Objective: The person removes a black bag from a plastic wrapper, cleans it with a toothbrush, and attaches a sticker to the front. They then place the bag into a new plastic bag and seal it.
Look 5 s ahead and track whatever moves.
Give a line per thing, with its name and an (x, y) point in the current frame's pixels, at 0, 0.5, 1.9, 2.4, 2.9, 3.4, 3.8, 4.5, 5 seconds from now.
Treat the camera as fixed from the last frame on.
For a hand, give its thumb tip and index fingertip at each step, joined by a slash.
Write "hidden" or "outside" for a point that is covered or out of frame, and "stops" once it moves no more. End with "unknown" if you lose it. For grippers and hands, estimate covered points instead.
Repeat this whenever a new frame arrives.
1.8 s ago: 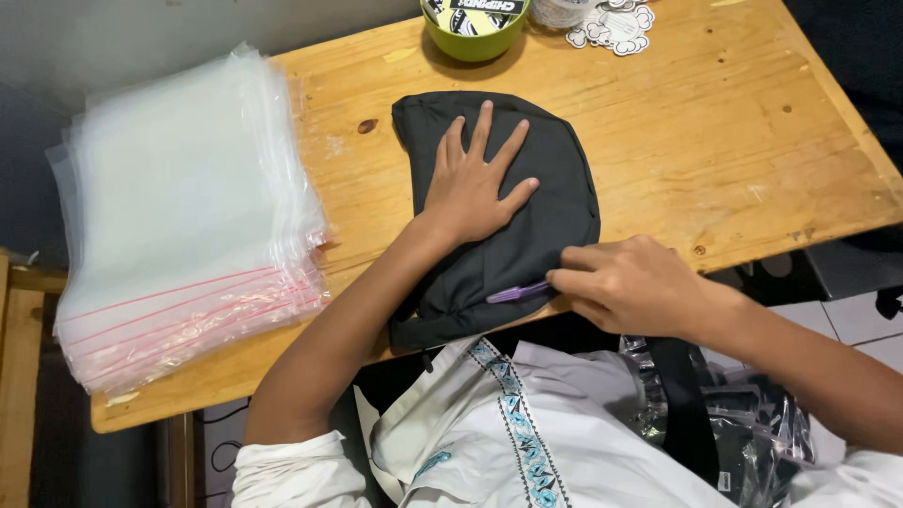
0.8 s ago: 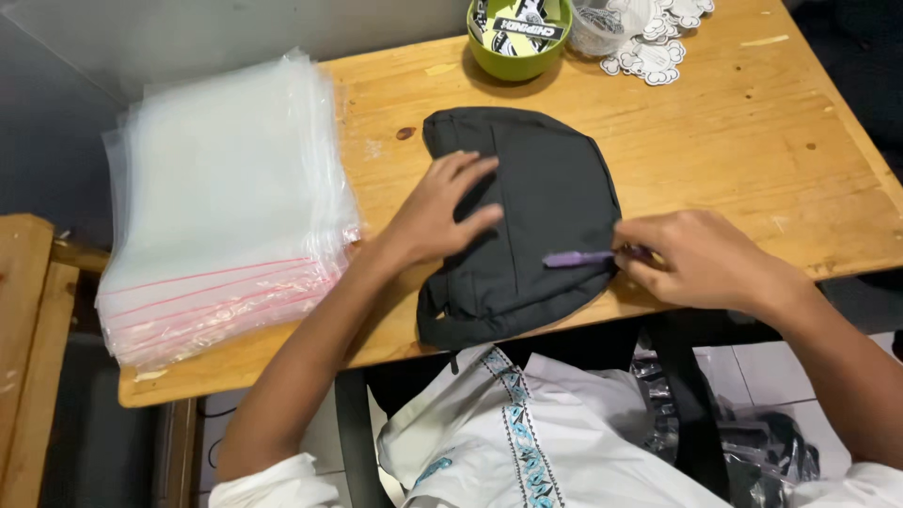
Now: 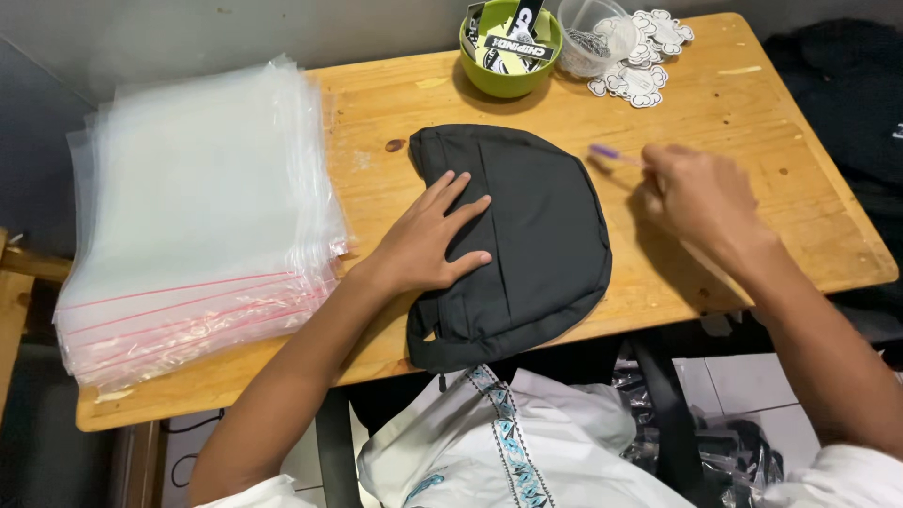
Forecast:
black fabric bag: (511, 247) (506, 256) (506, 245) (495, 254) (510, 245) (512, 202) (501, 232) (502, 235) (500, 244)
purple toothbrush: (649, 167) (709, 222) (632, 194) (701, 321) (445, 226) (486, 133) (545, 188) (763, 182) hidden
left hand: (487, 257)/(487, 200) (572, 234)/(626, 211) (577, 213)/(589, 219) (563, 230)/(611, 216) (367, 168)/(379, 157) (342, 208)/(345, 182) (507, 281)/(531, 243) (587, 237)/(581, 219) (576, 93)/(575, 80)
right hand: (650, 178)/(657, 186) (706, 236)/(714, 222) (623, 214)/(620, 207) (716, 341)/(708, 323) (423, 244)/(473, 243) (501, 162)/(508, 183) (541, 200)/(547, 209) (758, 194)/(763, 193) (618, 39)/(615, 40)

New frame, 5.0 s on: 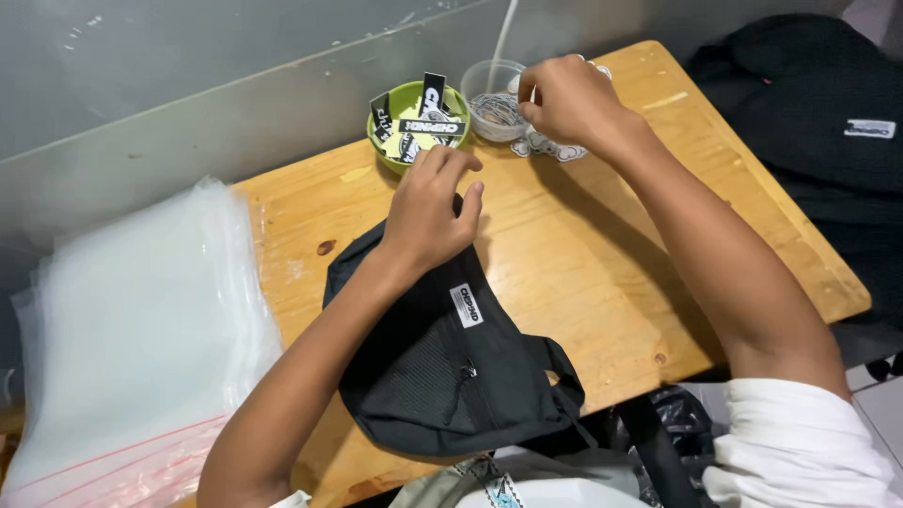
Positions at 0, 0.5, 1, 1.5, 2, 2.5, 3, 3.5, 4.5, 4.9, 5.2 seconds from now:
brown and white skull-and-crossbones tag: hidden hidden hidden hidden (599, 109) (380, 305) (393, 319) (399, 320) stops
white skull-and-crossbones tag: hidden hidden hidden (574, 140) (569, 182) stops
left hand: (479, 186)/(476, 172) (469, 149)/(475, 139) (508, 154)/(518, 142) (468, 266)/(477, 254) (428, 364)/(433, 351) (395, 306)/(396, 303) (408, 319)/(406, 318) (413, 320)/(412, 317) (410, 312)/(403, 300) stops
right hand: (527, 107)/(525, 106) (512, 62)/(512, 71) (588, 127)/(594, 126) (581, 153)/(602, 144) (619, 121)/(632, 137) (457, 281)/(422, 284) (463, 278)/(453, 271) (478, 277)/(464, 271) (439, 296)/(430, 291) (437, 302)/(427, 297) (442, 300)/(426, 263)

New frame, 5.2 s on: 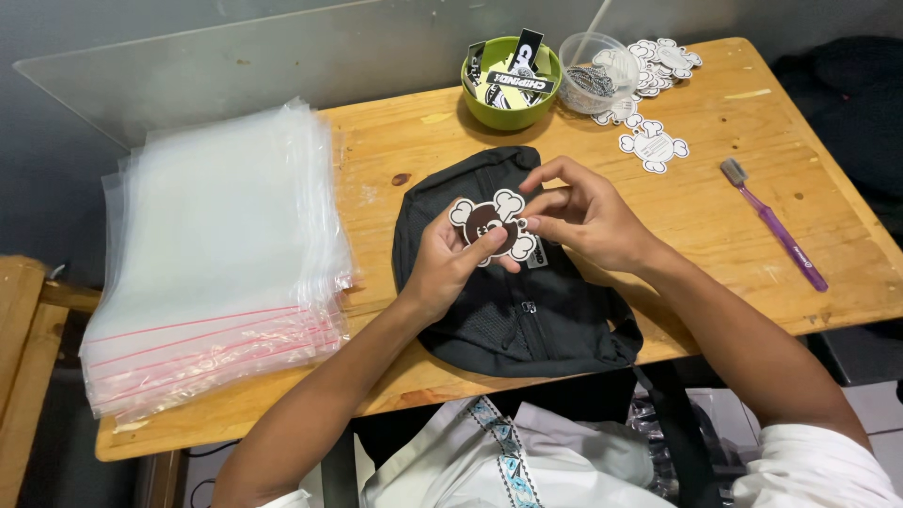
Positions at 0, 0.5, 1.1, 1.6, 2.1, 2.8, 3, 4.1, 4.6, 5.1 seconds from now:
brown and white skull-and-crossbones tag: (491, 227) (490, 224) (487, 225) (478, 229) (486, 233) (500, 274) (538, 310) (590, 328) stops
small metal ball chain: (519, 220) (519, 215) (521, 216) (509, 225) (524, 217) (560, 267) (578, 301) (611, 293) (621, 315) (620, 333)
left hand: (504, 230)/(496, 218) (504, 225)/(499, 214) (507, 228)/(502, 214) (500, 230)/(489, 223) (503, 233)/(481, 204) (510, 265)/(504, 253) (527, 294)/(520, 279) (596, 316)/(595, 305) (610, 318)/(615, 308) (610, 331)/(614, 330)
right hand: (528, 225)/(520, 188) (527, 222)/(540, 197) (528, 220)/(534, 190) (513, 225)/(511, 218) (536, 191)/(532, 199) (589, 243)/(590, 238) (601, 289)/(607, 278) (615, 298)/(617, 290) (631, 313)/(625, 318) (630, 353)/(632, 346)

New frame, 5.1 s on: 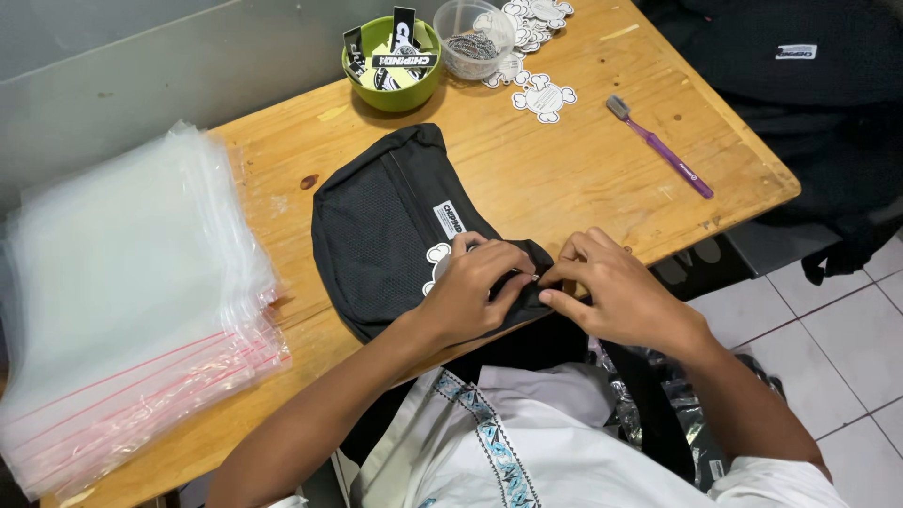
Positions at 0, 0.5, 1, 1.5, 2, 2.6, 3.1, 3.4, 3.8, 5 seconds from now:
small metal ball chain: (536, 278) (528, 271) (529, 272) (529, 270) (531, 272) (523, 271) (495, 265) (493, 260) (523, 283) (510, 274)
left hand: (526, 278)/(529, 276) (519, 273)/(524, 270) (518, 277)/(522, 275) (524, 273)/(531, 274) (528, 276)/(530, 268) (518, 267)/(529, 251) (476, 234)/(496, 204) (475, 237)/(496, 205) (480, 237)/(493, 207) (500, 270)/(501, 267)
right hand: (548, 295)/(550, 287) (542, 269)/(546, 268) (538, 263)/(541, 263) (531, 263)/(535, 260) (537, 276)/(543, 268) (530, 267)/(532, 276) (493, 277)/(503, 266) (485, 270)/(502, 266) (554, 249)/(549, 244) (516, 260)/(529, 225)

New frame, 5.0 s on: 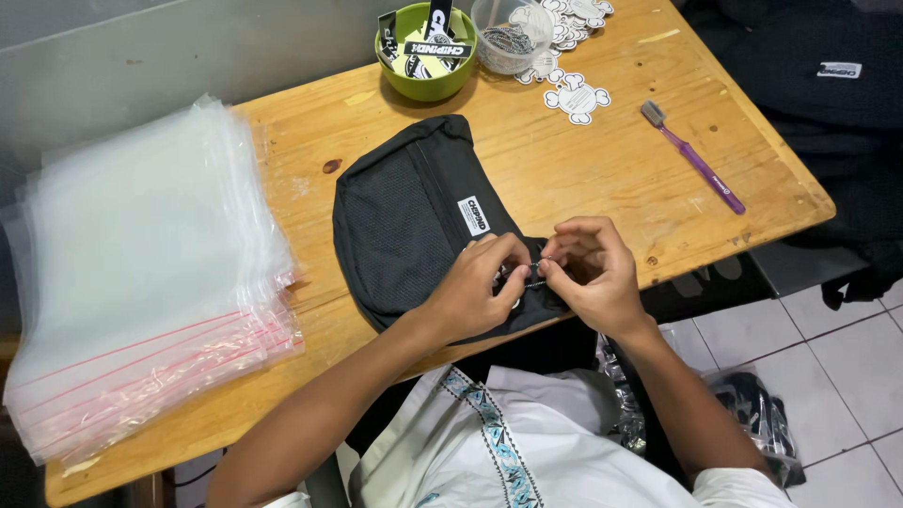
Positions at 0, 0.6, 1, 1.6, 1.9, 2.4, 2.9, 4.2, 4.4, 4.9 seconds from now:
right hand: (541, 262)/(558, 228) (537, 263)/(545, 230) (529, 270)/(540, 243) (539, 271)/(547, 257) (536, 271)/(541, 252) (537, 266)/(534, 257) (533, 265)/(539, 268) (534, 259)/(538, 271) (535, 255)/(536, 268) (527, 264)/(531, 268)

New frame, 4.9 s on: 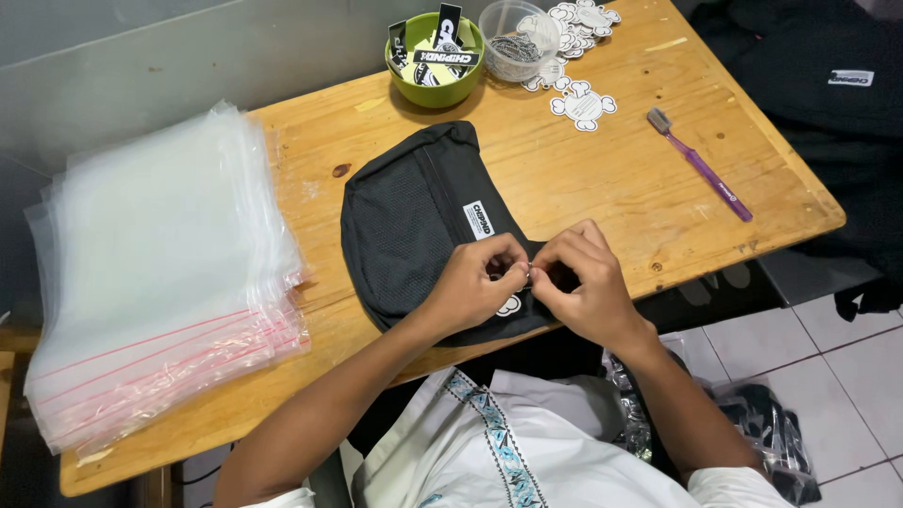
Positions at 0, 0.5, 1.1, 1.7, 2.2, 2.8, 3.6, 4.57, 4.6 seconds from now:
black fabric bag: (446, 238) (446, 238) (446, 238) (446, 238) (446, 238) (446, 238) (486, 231) (622, 215) (635, 210)
brown and white skull-and-crossbones tag: (502, 291) (502, 291) (502, 291) (502, 291) (502, 291) (502, 291) (502, 291) (568, 197) (580, 187)
small metal ball chain: (531, 272) (528, 275) (529, 274) (530, 277) (534, 280) (475, 289) (402, 299) (541, 197) (554, 188)
left hand: (526, 268)/(525, 271) (524, 265)/(525, 268) (531, 271)/(527, 273) (529, 271)/(529, 272) (528, 275)/(524, 279) (530, 330)/(541, 304) (405, 324)/(376, 289) (519, 174)/(508, 132) (538, 161)/(528, 122)
right hand: (530, 268)/(535, 272) (542, 260)/(536, 270) (537, 269)/(540, 270) (540, 266)/(538, 273) (550, 270)/(548, 279) (496, 204)/(496, 196) (587, 178)/(592, 166) (717, 228)/(741, 221) (732, 227)/(755, 223)

